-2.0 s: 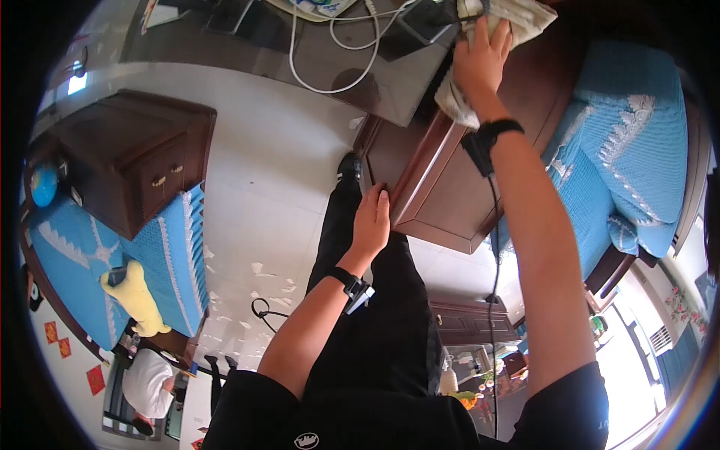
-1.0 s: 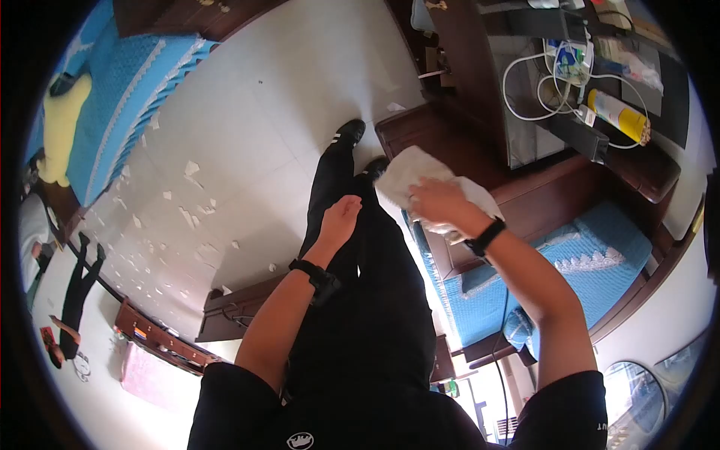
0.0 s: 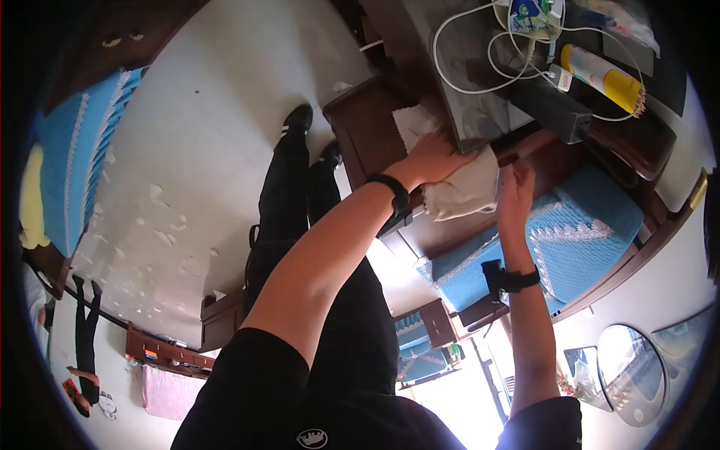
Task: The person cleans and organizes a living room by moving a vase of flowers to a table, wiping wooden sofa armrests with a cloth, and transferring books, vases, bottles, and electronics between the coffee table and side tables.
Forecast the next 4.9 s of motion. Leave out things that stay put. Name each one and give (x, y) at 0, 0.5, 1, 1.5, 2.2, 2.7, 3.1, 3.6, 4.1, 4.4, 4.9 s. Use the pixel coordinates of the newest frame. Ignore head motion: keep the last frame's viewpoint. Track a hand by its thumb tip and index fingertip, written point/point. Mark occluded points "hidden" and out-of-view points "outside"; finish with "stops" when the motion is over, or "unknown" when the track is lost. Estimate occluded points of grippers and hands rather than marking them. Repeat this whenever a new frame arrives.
off-white cleaning cloth: (452, 171) (372, 171) (439, 163) (364, 142) (355, 144) (349, 179) (381, 238) (356, 222) (385, 218) (386, 241) (371, 205)
left hand: (470, 159)/(473, 141) (375, 172)/(391, 160) (446, 154)/(452, 142) (376, 142)/(379, 127) (371, 137)/(376, 129) (340, 185)/(334, 173) (380, 241)/(390, 233) (363, 226)/(357, 208) (379, 216)/(387, 207) (378, 240)/(375, 227) (360, 196)/(366, 189)
right hand: (508, 168)/(515, 158) (501, 136)/(529, 146) (503, 142)/(527, 145) (504, 145)/(533, 150) (498, 136)/(523, 143) (505, 119)/(531, 133) (503, 121)/(522, 132) (512, 114)/(519, 118) (514, 114)/(525, 119) (511, 118)/(524, 123) (508, 124)/(515, 123)

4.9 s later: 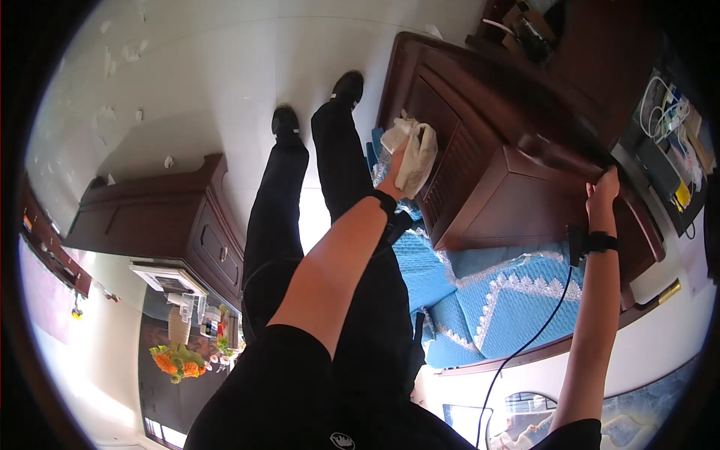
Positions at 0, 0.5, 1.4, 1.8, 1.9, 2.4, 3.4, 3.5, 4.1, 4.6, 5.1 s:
off-white cleaning cloth: (413, 152) (436, 110) (392, 125) (387, 114) (401, 132) (415, 189) (561, 132) (571, 150) (591, 185) (616, 209) (626, 218)
left hand: (407, 132)/(421, 130) (440, 81)/(452, 90) (381, 110)/(396, 111) (383, 109)/(384, 109) (396, 127)/(399, 126) (411, 181)/(421, 181) (551, 127)/(546, 94) (574, 138)/(573, 113) (608, 181)/(602, 160) (614, 203)/(632, 197) (636, 215)/(643, 203)
right hand: (611, 163)/(604, 168) (609, 164)/(604, 176) (610, 170)/(603, 167) (611, 169)/(604, 167) (610, 167)/(604, 166) (608, 163)/(606, 183) (604, 161)/(604, 188) (603, 162)/(604, 189) (589, 221)/(600, 221) (545, 238)/(548, 250) (545, 242)/(546, 253)

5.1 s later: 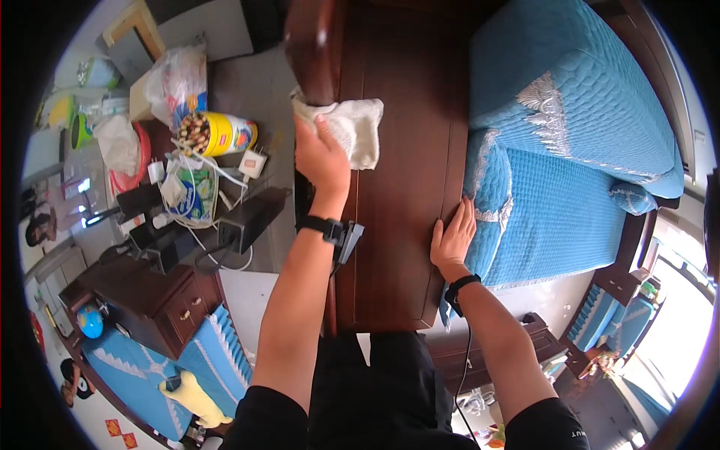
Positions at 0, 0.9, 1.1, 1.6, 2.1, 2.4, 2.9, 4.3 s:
off-white cleaning cloth: (343, 129) outside outside (328, 43) (336, 5) (340, 49) outside (407, 10)
left hand: (322, 114)/(298, 103) outside outside (341, 58)/(322, 50) (333, 27)/(346, 5) (342, 97)/(337, 75) outside (408, 25)/(427, 17)

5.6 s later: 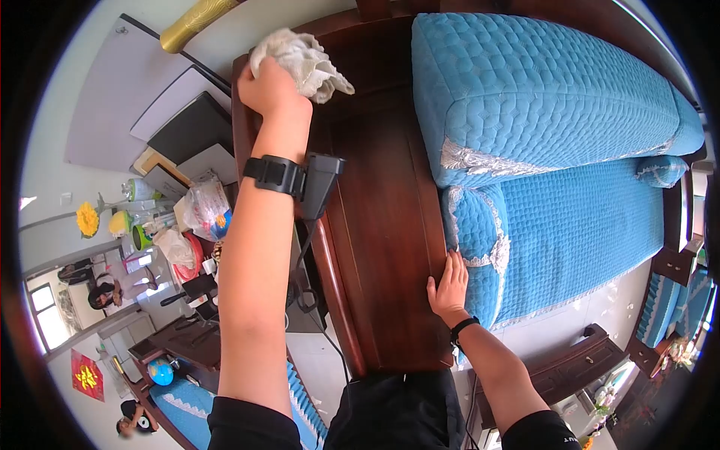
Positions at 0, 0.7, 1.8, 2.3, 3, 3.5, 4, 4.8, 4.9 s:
off-white cleaning cloth: (299, 65) (256, 52) (298, 39) (256, 33) outside outside outside outside outside
left hand: (272, 55)/(266, 51) (272, 34)/(258, 25) (317, 40)/(301, 13) (235, 59)/(215, 1) unknown
right hand: (433, 278)/(451, 254) (434, 279)/(453, 254) (502, 117)/(554, 53) (466, 105)/(499, 29) unknown

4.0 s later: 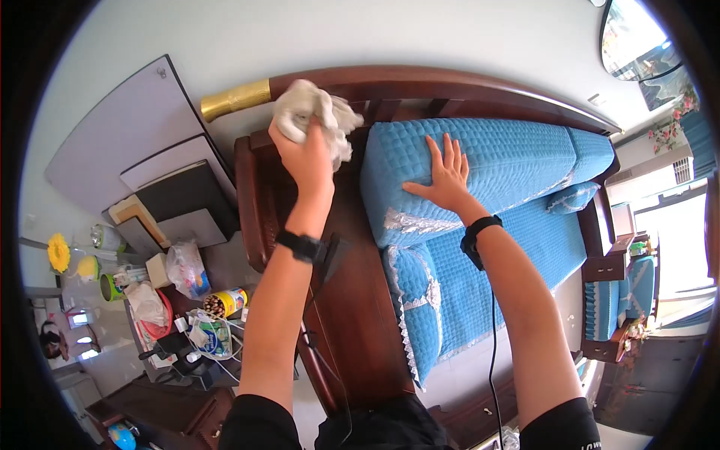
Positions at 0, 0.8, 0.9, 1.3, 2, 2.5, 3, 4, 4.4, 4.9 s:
off-white cleaning cloth: (317, 118) (325, 116) (368, 127) (429, 119) (417, 136) (268, 125) (341, 180) (387, 325) (361, 287) (391, 360)
left hand: (312, 114)/(292, 100) (328, 110)/(320, 100) (369, 127)/(361, 106) (429, 119)/(425, 106) (412, 134)/(414, 122) (268, 125)/(269, 113) (339, 185)/(339, 169) (391, 335)/(403, 322) (374, 296)/(374, 276) (399, 373)/(407, 352)

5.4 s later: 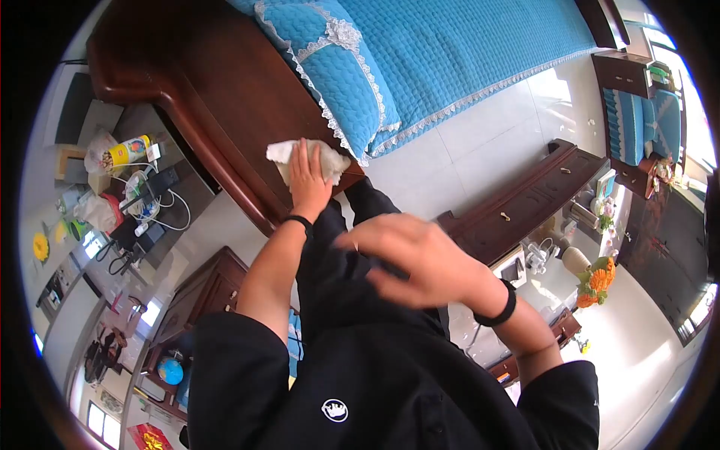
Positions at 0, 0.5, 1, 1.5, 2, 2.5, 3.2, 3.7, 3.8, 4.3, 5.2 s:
off-white cleaning cloth: (308, 161) (279, 138) (284, 172) (363, 214) (510, 264) (544, 238) (558, 224) (555, 230) (555, 230) (555, 230) hidden
turquoise paperback book: hidden (604, 184) (604, 184) (604, 184) (604, 184) (604, 184) (604, 184) (604, 184) (604, 185) (587, 176) (620, 139)
left hand: (330, 176)/(319, 144) (303, 146)/(286, 124) (302, 182)/(288, 162) (385, 222)/(375, 202) (524, 272)/(525, 253) (515, 152)/(509, 151) (594, 142)/(588, 141) (621, 178)/(622, 176) (621, 181)/(623, 180) (606, 170)/(607, 166) (642, 132)/(634, 129)
right hand: (385, 275)/(359, 245) (418, 302)/(419, 302) (422, 299)/(420, 294) (458, 281)/(456, 277) (526, 266)/(519, 256) (557, 239)/(550, 243) (568, 226)/(563, 237) (572, 228)/(566, 245) (571, 224)/(564, 239) (608, 182)/(601, 185) (640, 153)/(635, 152)

